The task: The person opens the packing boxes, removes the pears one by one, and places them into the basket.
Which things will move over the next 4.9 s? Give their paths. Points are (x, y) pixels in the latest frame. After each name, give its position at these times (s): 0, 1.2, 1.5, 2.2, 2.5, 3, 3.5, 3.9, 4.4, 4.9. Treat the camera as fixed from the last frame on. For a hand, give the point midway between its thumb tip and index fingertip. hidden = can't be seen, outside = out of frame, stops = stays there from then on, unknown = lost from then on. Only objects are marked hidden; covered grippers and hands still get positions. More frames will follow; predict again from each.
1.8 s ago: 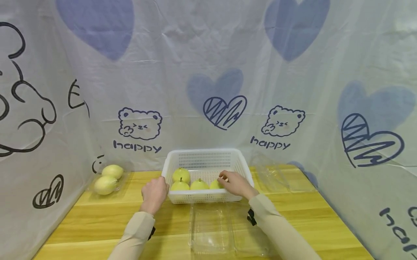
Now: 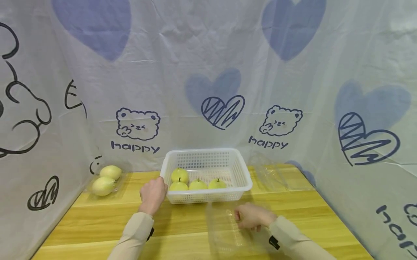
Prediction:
clear plastic clamshell box: (246, 231) (287, 221) (296, 215) (301, 211) stops
left hand: (164, 183) (163, 183) (163, 183) (163, 183) (163, 183) (163, 181) (156, 177) (127, 182) (118, 186) (120, 186)
right hand: (236, 219) (275, 211) (283, 207) (290, 203) (289, 198) (265, 186) (237, 184) (235, 186) stops

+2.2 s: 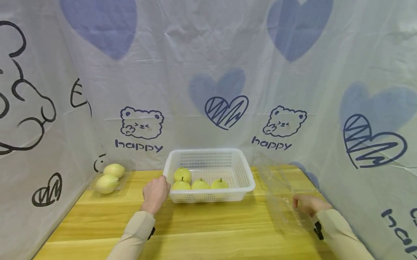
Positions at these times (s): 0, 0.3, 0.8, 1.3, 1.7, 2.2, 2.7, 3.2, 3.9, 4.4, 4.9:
clear plastic clamshell box: (111, 181) (111, 181) (111, 181) (111, 181) (111, 181) (111, 179) (110, 179) (115, 185) (127, 190) (131, 194) (134, 197)
yellow pear: (107, 184) (107, 184) (107, 184) (107, 184) (107, 184) (105, 182) (104, 182) (110, 190) (120, 197) (128, 203) (129, 205)
yellow pear: (114, 170) (114, 170) (114, 170) (114, 170) (114, 170) (114, 171) (114, 171) (117, 178) (128, 183) (133, 186) (136, 188)
left hand: (166, 182) (166, 182) (166, 180) (159, 176) (131, 180) (122, 184) (123, 184) (132, 188) (145, 198) (136, 183) (134, 190)
right hand: (293, 204) (292, 199) (268, 187) (240, 184) (237, 187) stops

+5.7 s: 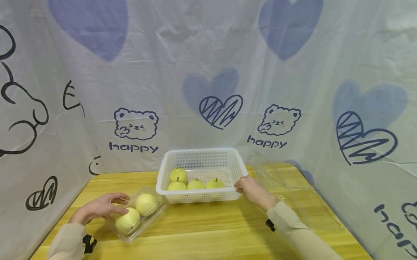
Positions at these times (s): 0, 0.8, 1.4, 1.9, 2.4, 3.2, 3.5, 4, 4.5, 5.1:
clear plastic clamshell box: (137, 214) (164, 226) (181, 226) (188, 225) (190, 226) stops
yellow pear: (127, 220) (160, 236) (179, 236) (187, 234) (185, 235) (185, 236) stops
yellow pear: (147, 204) (166, 213) (180, 213) (187, 212) stops
left hand: (131, 200) (154, 213) (170, 216) (176, 217) (173, 227) (173, 236) (174, 239) (176, 239) (172, 215) (176, 203)
right hand: (233, 187) (233, 186) (221, 190) (189, 225) (176, 231) stops

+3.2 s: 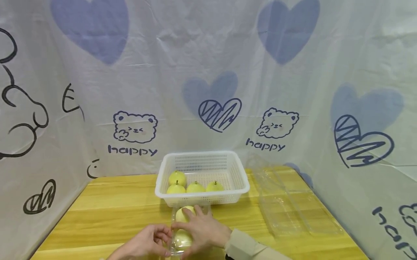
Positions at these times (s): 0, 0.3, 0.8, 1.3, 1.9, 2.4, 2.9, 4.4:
left hand: (172, 239) (173, 243) (175, 242) (171, 218) (175, 206) (174, 205) (176, 204) (177, 202)

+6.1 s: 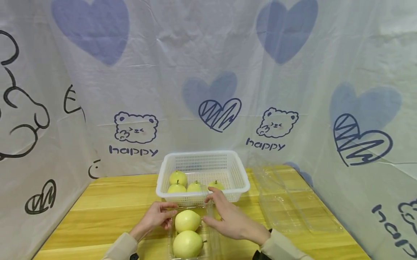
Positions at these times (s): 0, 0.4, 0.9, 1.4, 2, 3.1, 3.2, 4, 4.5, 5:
clear plastic clamshell box: (194, 232) (200, 232) (205, 232) (207, 228) stops
yellow pear: (188, 245) (188, 245) (188, 245) (191, 238) (191, 236) (197, 234) (197, 234) (193, 216) (186, 184) (186, 169)
left hand: (178, 205) (179, 205) (179, 204) (177, 203) (183, 211) (204, 229) (203, 230) (199, 214) (190, 173) (190, 155)
right hand: (202, 205) (225, 195) (237, 205) (236, 210) (229, 190) stops

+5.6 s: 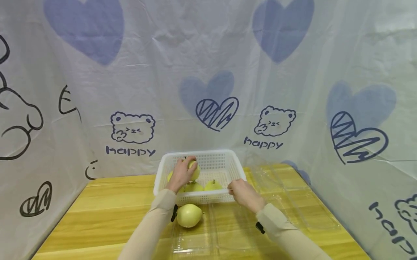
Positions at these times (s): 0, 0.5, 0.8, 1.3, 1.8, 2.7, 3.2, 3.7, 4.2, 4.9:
yellow pear: (192, 170) (193, 172) (194, 173) (196, 178) (195, 177) stops
yellow pear: (189, 216) (189, 216) (189, 216) (189, 216) (189, 216) (189, 216) (189, 216) (187, 217) (185, 226) (185, 224)
left hand: (196, 160) (200, 163) (200, 166) (200, 170) (194, 170) (173, 180) (159, 176) stops
right hand: (226, 189) (226, 189) (227, 189) (226, 189) (227, 190) (219, 189) (201, 205) (187, 212) (183, 223) (181, 226)

